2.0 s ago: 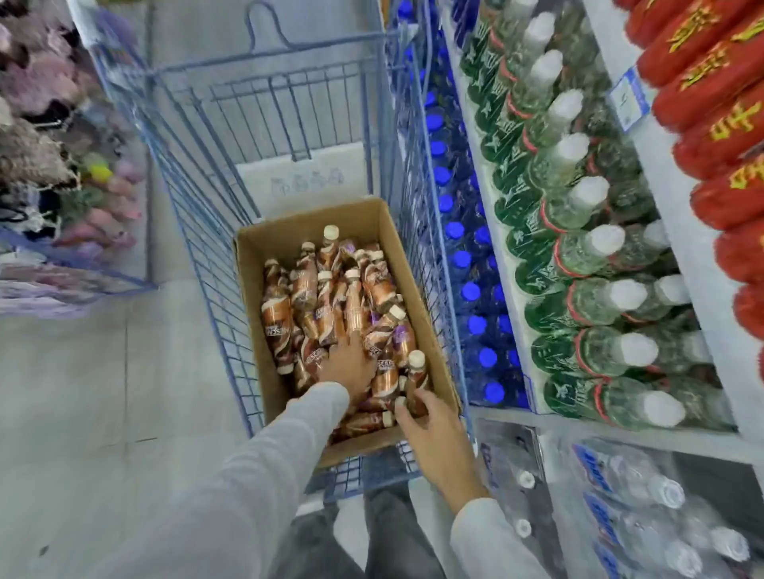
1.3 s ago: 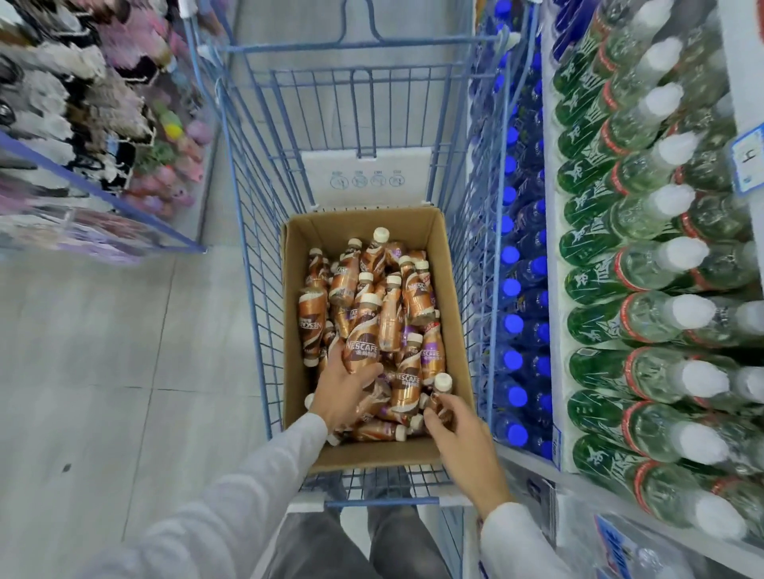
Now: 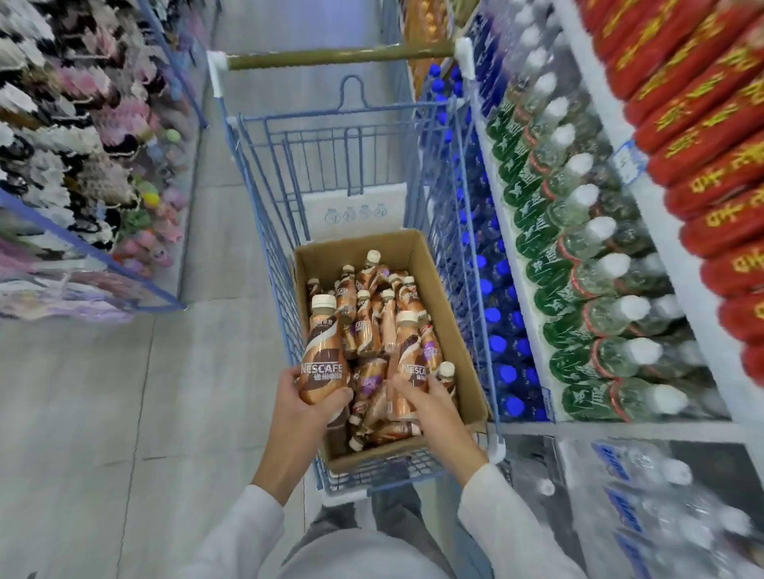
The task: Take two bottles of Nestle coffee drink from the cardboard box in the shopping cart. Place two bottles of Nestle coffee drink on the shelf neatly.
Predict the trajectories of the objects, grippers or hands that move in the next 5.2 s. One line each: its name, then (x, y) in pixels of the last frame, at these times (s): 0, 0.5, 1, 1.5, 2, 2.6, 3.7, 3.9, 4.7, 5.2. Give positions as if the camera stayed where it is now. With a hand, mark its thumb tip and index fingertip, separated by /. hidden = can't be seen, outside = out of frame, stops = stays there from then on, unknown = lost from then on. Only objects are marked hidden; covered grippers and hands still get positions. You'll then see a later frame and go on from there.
brown Nescafe coffee bottle: (323, 358) (583, 419) hidden hidden hidden hidden hidden hidden hidden hidden
brown Nescafe coffee bottle: (407, 365) (669, 488) hidden hidden hidden hidden hidden hidden hidden hidden
left hand: (354, 394)/(321, 372) (587, 488)/(549, 408) outside unknown
right hand: (392, 371)/(413, 365) (663, 512)/(638, 465) outside unknown

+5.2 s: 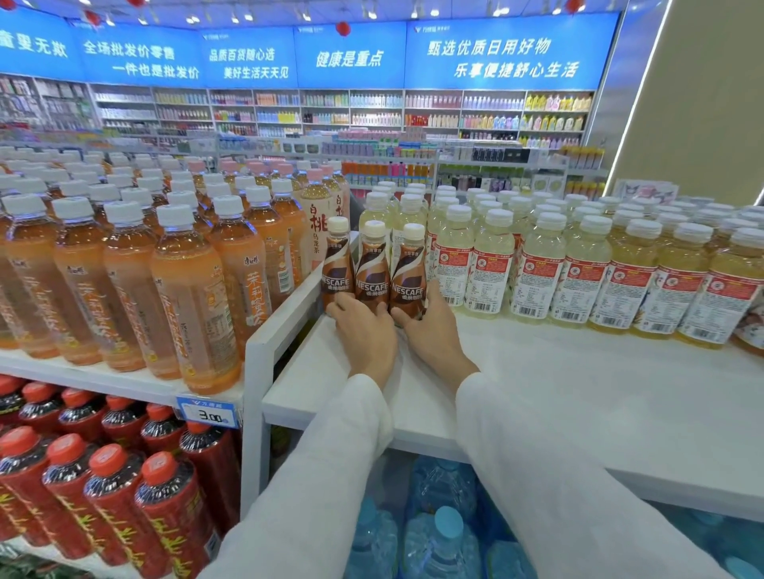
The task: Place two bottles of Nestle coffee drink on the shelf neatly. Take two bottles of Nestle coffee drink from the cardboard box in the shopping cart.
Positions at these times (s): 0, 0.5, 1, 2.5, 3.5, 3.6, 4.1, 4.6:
left hand: (382, 304)/(354, 292) (385, 371)/(360, 349) outside outside unknown
right hand: (394, 309)/(423, 279) (448, 387)/(463, 351) outside outside outside outside outside outside

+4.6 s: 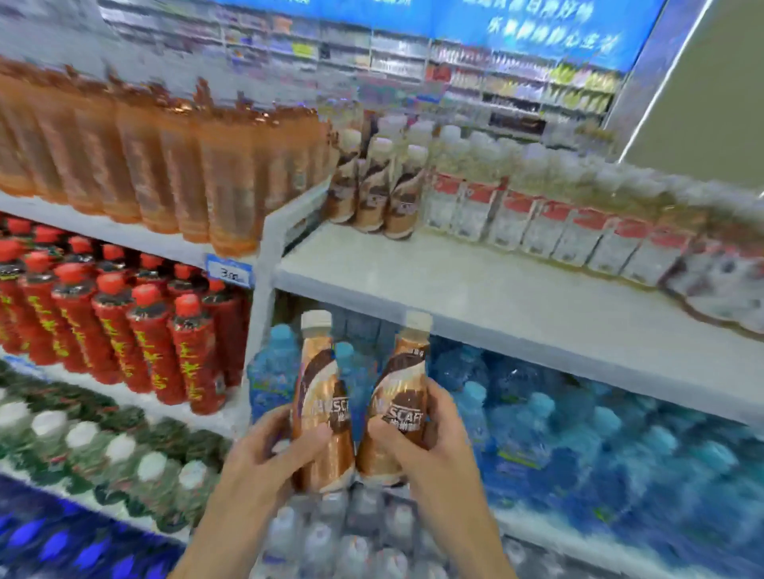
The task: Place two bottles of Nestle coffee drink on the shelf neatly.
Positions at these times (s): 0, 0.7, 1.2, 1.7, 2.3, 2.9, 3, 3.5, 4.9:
brown Nescafe coffee bottle: (321, 404) (508, 244) (499, 246) (504, 253) (499, 244) (451, 203) (448, 201) (443, 198) (476, 200)
brown Nescafe coffee bottle: (396, 401) (550, 268) (545, 266) (542, 267) (535, 260) (479, 215) (476, 212) (471, 209) (508, 208)
left hand: (330, 462)/(322, 419) (493, 282)/(477, 246) (511, 291)/(464, 250) (485, 295)/(478, 261) (492, 284)/(477, 256) (447, 236)/(430, 222) (445, 233)/(427, 221) (442, 230)/(423, 217) (421, 333)/(402, 309)
right hand: (372, 428)/(397, 386) (519, 289)/(558, 255) (511, 299)/(557, 262) (513, 302)/(539, 272) (499, 292)/(530, 266) (458, 244)/(478, 226) (456, 243)/(474, 225) (453, 241)/(470, 219) (475, 338)/(479, 306)

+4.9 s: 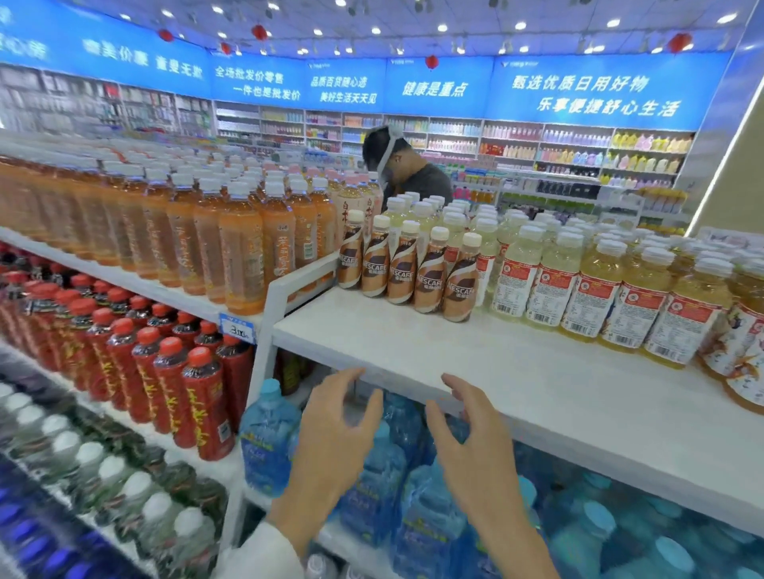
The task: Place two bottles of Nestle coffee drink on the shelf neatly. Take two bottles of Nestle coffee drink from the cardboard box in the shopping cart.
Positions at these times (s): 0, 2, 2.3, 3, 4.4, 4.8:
brown Nescafe coffee bottle: hidden hidden outside outside outside (50, 521)
brown Nescafe coffee bottle: hidden outside outside outside outside (164, 500)

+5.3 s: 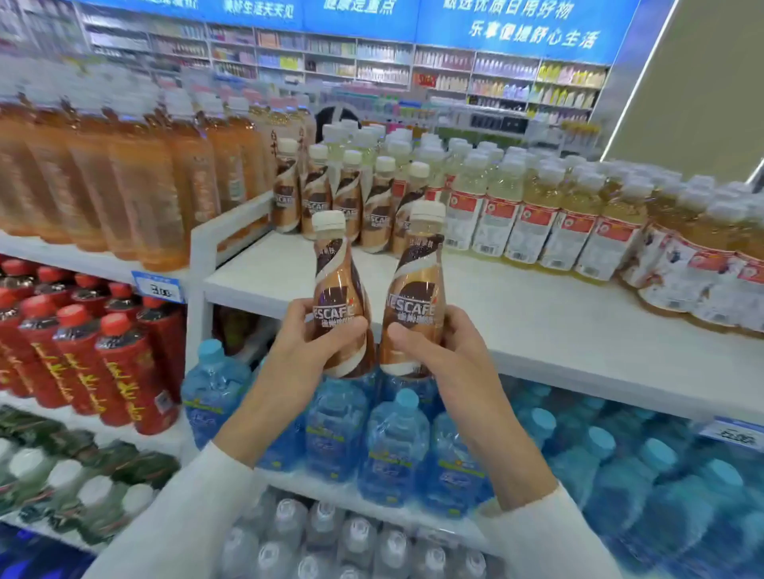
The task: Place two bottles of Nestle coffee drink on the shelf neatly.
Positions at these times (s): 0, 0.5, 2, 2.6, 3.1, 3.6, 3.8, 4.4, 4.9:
brown Nescafe coffee bottle: (340, 296) (418, 256) (379, 246) (276, 199) stops
brown Nescafe coffee bottle: (415, 290) (483, 265) (421, 254) (311, 207) stops
left hand: (370, 332)/(345, 310) (432, 287)/(412, 256) (391, 285)/(369, 255) (290, 231)/(275, 220) (282, 225)/(268, 213) (281, 225)/(266, 215) (282, 225)/(265, 216) (275, 242)/(259, 239) (244, 371)/(238, 356)
right hand: (388, 335)/(405, 315) (449, 296)/(484, 278) (403, 292)/(423, 264) (299, 236)/(318, 222) (294, 232)/(318, 217) (292, 231)/(314, 217) (293, 230)/(315, 215) (313, 255)/(340, 238) (369, 375)/(373, 348)

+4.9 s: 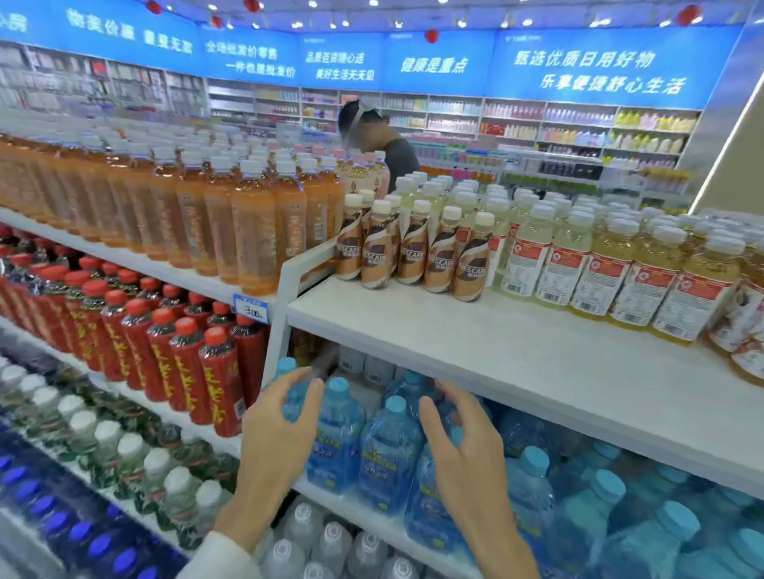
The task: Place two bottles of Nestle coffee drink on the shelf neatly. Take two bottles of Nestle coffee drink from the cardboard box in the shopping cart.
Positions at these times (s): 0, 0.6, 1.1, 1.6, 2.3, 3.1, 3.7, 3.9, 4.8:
brown Nescafe coffee bottle: hidden hidden outside outside outside outside outside outside (301, 409)
brown Nescafe coffee bottle: hidden hidden outside hidden hidden outside outside outside (368, 402)
left hand: (314, 390)/(309, 376) outside outside outside outside outside outside outside (333, 428)/(323, 399)
right hand: (424, 407)/(429, 383) outside outside outside outside outside outside outside (362, 414)/(392, 401)

